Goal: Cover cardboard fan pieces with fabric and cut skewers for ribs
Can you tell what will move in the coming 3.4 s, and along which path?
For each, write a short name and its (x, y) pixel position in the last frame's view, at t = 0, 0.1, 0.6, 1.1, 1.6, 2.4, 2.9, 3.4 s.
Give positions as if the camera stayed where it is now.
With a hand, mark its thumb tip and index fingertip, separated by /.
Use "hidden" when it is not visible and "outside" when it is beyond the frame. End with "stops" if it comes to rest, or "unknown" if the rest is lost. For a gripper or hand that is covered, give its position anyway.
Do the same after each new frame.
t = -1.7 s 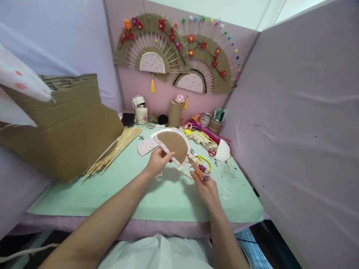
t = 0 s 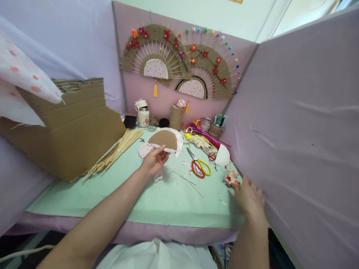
right hand: (235, 180)/(242, 177) (229, 166)/(230, 160) (176, 145)/(177, 147) (181, 142)/(177, 150) (179, 144)/(175, 148) (177, 145)/(174, 151) (177, 144)/(175, 153) (186, 142)/(177, 147)

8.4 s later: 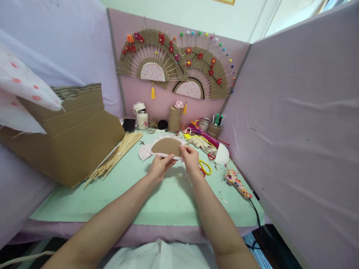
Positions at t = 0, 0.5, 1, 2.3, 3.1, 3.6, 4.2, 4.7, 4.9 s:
cardboard semicircle with fabric edging: (167, 146) (165, 145) (161, 143) (163, 144) (168, 147) (164, 144) (159, 142) (156, 144) (153, 145)
left hand: (175, 154)/(173, 155) (172, 153)/(171, 153) (168, 151)/(166, 150) (171, 151)/(168, 151) (176, 155)/(174, 156) (171, 152)/(169, 151) (166, 150)/(165, 149) (159, 147)/(160, 145) (155, 146)/(158, 144)

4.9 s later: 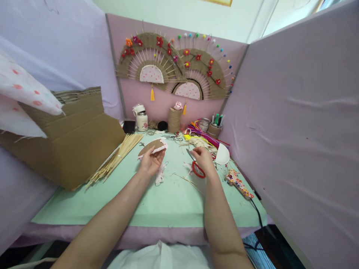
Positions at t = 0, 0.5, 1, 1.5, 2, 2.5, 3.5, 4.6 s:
red and yellow scissors: (196, 163) (196, 163) (196, 162) (200, 152) (177, 154) (175, 156) (175, 158) (184, 155)
right hand: (191, 149)/(190, 150) (200, 167)/(202, 167) (197, 164)/(201, 166) (195, 152)/(199, 153) (180, 156)/(185, 149) (179, 157)/(183, 150) (180, 157)/(182, 155) (179, 152)/(184, 154)

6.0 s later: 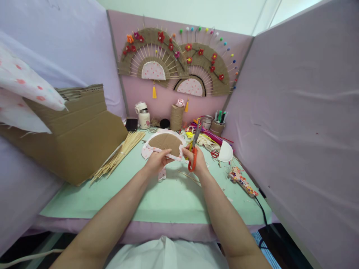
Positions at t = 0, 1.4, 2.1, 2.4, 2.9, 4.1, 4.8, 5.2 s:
cardboard semicircle with fabric edging: (166, 143) (152, 139) (148, 140) (149, 140) (150, 140) (151, 139) stops
red and yellow scissors: (193, 149) (181, 151) (178, 154) stops
left hand: (172, 150)/(172, 150) (159, 144)/(158, 143) (155, 143)/(153, 140) (156, 143)/(155, 142) (157, 143)/(156, 142) (158, 142)/(156, 144) (160, 144)/(158, 147) (160, 144)/(158, 146)
right hand: (183, 148)/(187, 149) (179, 157)/(182, 151) (178, 158)/(180, 154) (177, 159)/(180, 154) (177, 158)/(180, 156) (178, 158)/(181, 160) (175, 157)/(182, 156) (176, 155)/(183, 157)

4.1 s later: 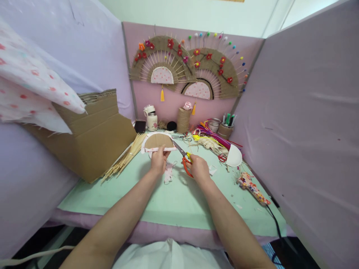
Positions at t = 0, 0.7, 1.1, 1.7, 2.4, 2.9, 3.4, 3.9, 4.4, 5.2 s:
cardboard semicircle with fabric edging: (159, 141) (161, 142) (161, 142) (162, 141) (165, 141) (173, 146) (170, 145) (170, 144) (165, 142) (177, 151)
red and yellow scissors: (185, 157) (186, 156) (187, 156) (188, 157) (198, 151) (198, 151) (196, 152) (194, 154) (200, 152) (195, 166)
left hand: (166, 144)/(164, 145) (167, 146)/(165, 149) (167, 146)/(166, 148) (168, 146)/(166, 147) (169, 148)/(171, 142) (177, 152)/(178, 148) (175, 149)/(174, 146) (175, 149)/(175, 146) (168, 146)/(169, 139) (177, 155)/(181, 147)
right hand: (185, 160)/(188, 163) (182, 159)/(189, 158) (183, 158)/(190, 159) (184, 158)/(190, 162) (190, 148)/(190, 154) (188, 151)/(190, 154) (187, 153)/(189, 155) (183, 156)/(187, 155) (194, 155)/(197, 155) (194, 150)/(191, 153)

